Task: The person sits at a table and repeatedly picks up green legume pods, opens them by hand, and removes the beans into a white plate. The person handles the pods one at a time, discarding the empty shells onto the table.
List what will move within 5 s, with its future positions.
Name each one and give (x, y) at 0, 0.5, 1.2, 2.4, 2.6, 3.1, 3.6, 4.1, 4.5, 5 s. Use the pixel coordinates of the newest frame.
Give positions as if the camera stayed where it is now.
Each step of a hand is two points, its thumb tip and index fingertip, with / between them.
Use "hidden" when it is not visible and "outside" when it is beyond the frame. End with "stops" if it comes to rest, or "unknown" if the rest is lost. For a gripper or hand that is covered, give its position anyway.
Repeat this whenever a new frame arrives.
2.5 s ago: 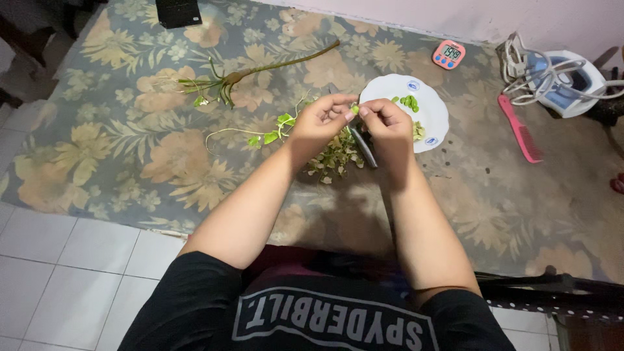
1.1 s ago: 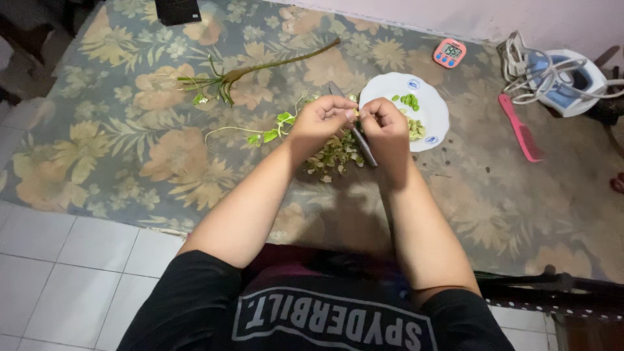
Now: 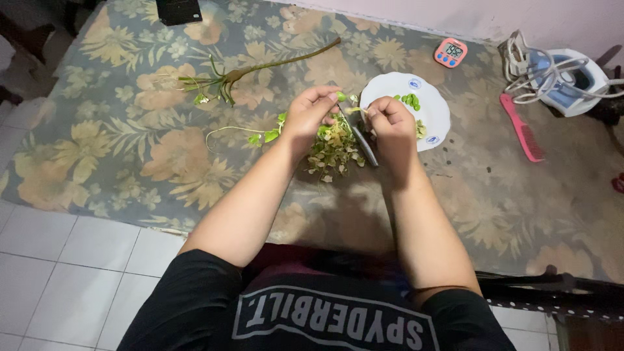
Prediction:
green bean: hidden hidden hidden hidden hidden hidden hidden (369, 96) (348, 107) (349, 116)
left hand: (333, 97)/(339, 91) (331, 93)/(334, 85) (335, 115)/(336, 112) (332, 122)/(331, 123) (337, 129)/(335, 127) (338, 106)/(337, 105) (330, 100)/(332, 101) (347, 114)/(350, 101) (341, 109)/(345, 103) (343, 120)/(347, 112)
right hand: (370, 112)/(369, 115) (343, 122)/(350, 117) (435, 93)/(432, 91) (413, 117)/(415, 116) (407, 120)/(411, 122) (413, 115)/(415, 115) (430, 116)/(429, 116) (382, 97)/(379, 97) (353, 108)/(348, 108) (355, 118)/(359, 117)

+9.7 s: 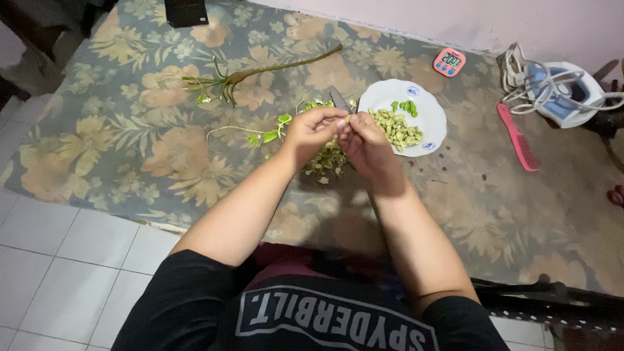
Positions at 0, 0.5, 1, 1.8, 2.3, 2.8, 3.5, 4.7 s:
green bean: (347, 119) (344, 124) (342, 111) (341, 113) (344, 115) (346, 118) (344, 119) (333, 108)
left hand: (340, 123)/(344, 115) (338, 126)/(343, 120) (334, 115)/(339, 112) (336, 118)/(342, 109) (337, 119)/(344, 111) (338, 120)/(346, 112) (337, 121)/(341, 115) (328, 109)/(330, 102)
right hand: (355, 116)/(352, 125) (355, 122)/(353, 128) (349, 119)/(353, 109) (344, 124)/(346, 120) (345, 122)/(348, 116) (355, 116)/(349, 120) (346, 123)/(345, 124) (357, 119)/(354, 121)

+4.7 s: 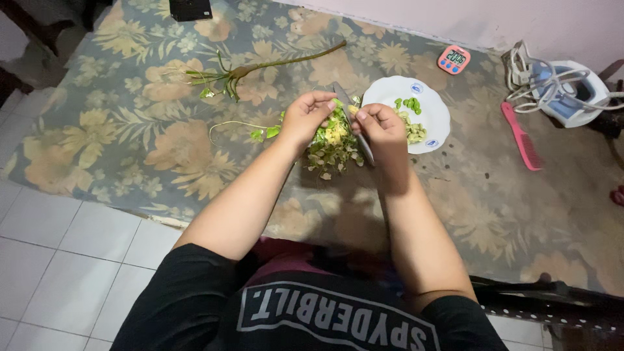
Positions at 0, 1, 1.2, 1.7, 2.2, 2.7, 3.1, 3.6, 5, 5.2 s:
green bean: (337, 103) (341, 106) (337, 100) (344, 110) (335, 100) (344, 109) (442, 95) hidden hidden hidden
left hand: (333, 105)/(335, 97) (335, 108)/(338, 102) (330, 102)/(334, 97) (338, 110)/(340, 104) (329, 99)/(334, 99) (339, 111)/(339, 115) (340, 112)/(334, 118) (335, 107)/(334, 109) (343, 119)/(345, 112) (344, 120)/(347, 109)
right hand: (362, 115)/(359, 116) (350, 116)/(350, 118) (352, 115)/(348, 116) (350, 116)/(348, 112) (342, 122)/(344, 120) (346, 115)/(348, 110) (449, 96)/(449, 95) (440, 96)/(442, 95) (354, 114)/(349, 116) (353, 114)/(349, 113)

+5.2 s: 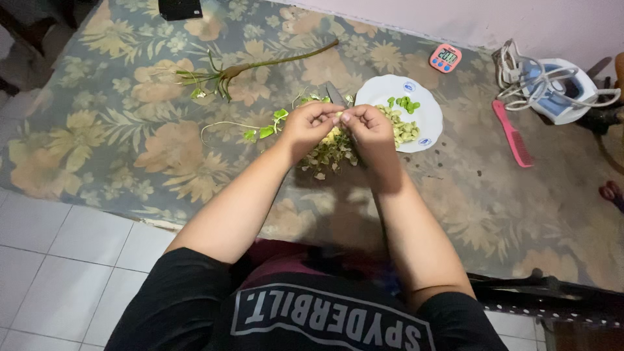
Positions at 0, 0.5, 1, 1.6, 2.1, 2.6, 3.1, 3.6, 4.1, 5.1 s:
left hand: (337, 121)/(341, 110) (339, 123)/(339, 118) (338, 119)/(340, 116) (334, 120)/(340, 115) (333, 115)/(338, 113) (338, 122)/(342, 118) stops
right hand: (346, 115)/(342, 114) (348, 115)/(351, 126) (355, 108)/(348, 120) (348, 114)/(347, 117) (348, 119)/(343, 116) (351, 115)/(351, 123) (350, 115)/(352, 122) (350, 112)/(353, 124) (355, 116)/(352, 118) (352, 121)/(356, 122)

